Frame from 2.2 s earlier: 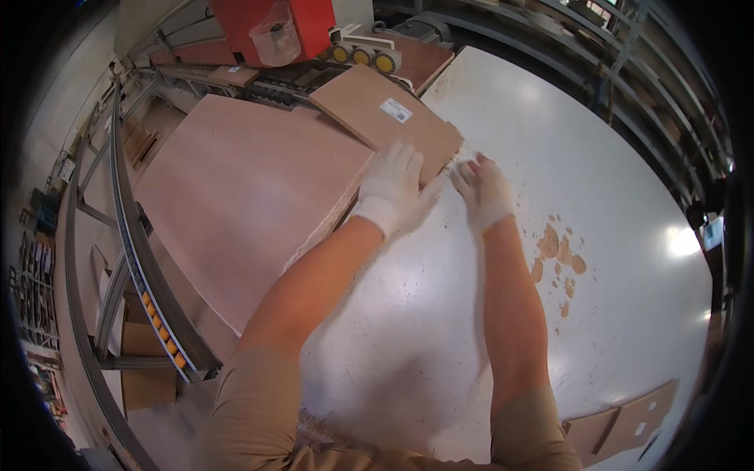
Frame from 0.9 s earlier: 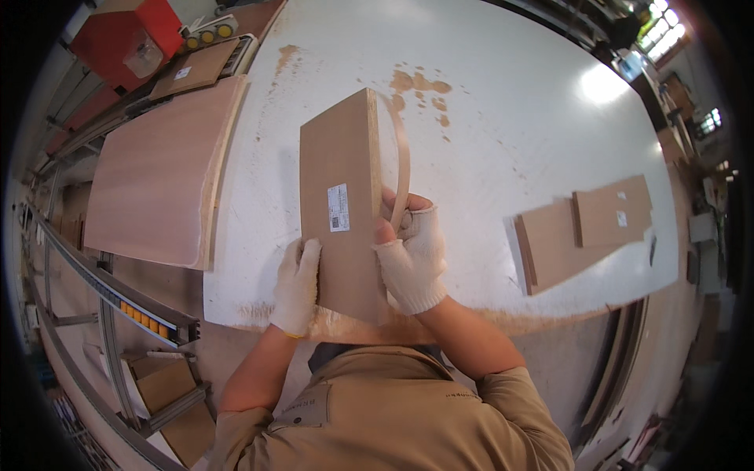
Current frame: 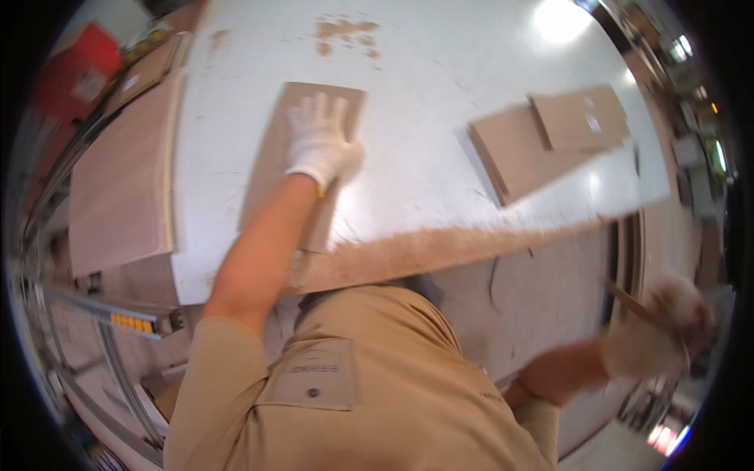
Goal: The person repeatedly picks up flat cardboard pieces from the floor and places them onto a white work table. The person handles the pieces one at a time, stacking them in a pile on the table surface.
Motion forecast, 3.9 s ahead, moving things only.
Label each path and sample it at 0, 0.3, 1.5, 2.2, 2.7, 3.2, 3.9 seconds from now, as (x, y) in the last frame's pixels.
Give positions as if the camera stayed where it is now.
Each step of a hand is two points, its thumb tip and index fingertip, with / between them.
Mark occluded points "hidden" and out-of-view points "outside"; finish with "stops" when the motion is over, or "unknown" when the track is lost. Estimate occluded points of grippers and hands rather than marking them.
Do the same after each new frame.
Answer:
small brown labeled board: (304, 165) (317, 163) (586, 128) stops
wide brown labeled board: (141, 74) (141, 74) (141, 74) (171, 49) (227, 63) (272, 163) (251, 78)
thin edge banding strip: hidden hidden hidden hidden (249, 2) (340, 151) hidden
left hand: (356, 146)/(333, 102) (304, 168)/(267, 148) (187, 75)/(178, 66) (213, 69)/(200, 55) (209, 87)/(222, 77) (228, 171)/(258, 165) (198, 70)/(211, 87)
right hand: (650, 233)/(620, 212) (536, 85)/(556, 66) (598, 171)/(602, 174) (251, 33)/(251, 39) (285, 95)/(291, 68) (411, 105)/(403, 107) (573, 297)/(547, 287)

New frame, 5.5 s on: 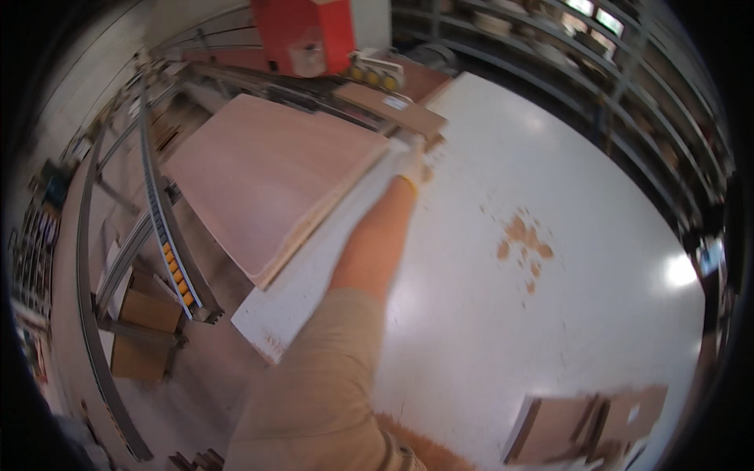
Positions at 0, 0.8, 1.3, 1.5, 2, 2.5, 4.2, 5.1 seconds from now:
long brown labeled board: (391, 111) (370, 215) (215, 413) (206, 388) (173, 276) (201, 218) (619, 415) (628, 398)
narrow brown labeled board: hidden hidden (390, 106) (390, 106) (390, 106) (390, 106) (390, 106) (389, 235)
thin edge banding strip: hidden (426, 129) (269, 319) (249, 345) (212, 388) (305, 407) hidden hidden
left hand: (409, 130)/(410, 146) (407, 340)/(417, 325) (253, 368)/(268, 342) (170, 327)/(197, 312) (113, 231)/(143, 220) (153, 167)/(173, 176) (396, 137)/(394, 141) (396, 337)/(404, 308)
right hand: (608, 429)/(613, 427) (507, 218)/(469, 210) (283, 375)/(298, 347) (247, 390)/(254, 374) (222, 412)/(232, 406) (304, 443)/(321, 428) (614, 446)/(619, 446) (465, 247)/(434, 245)

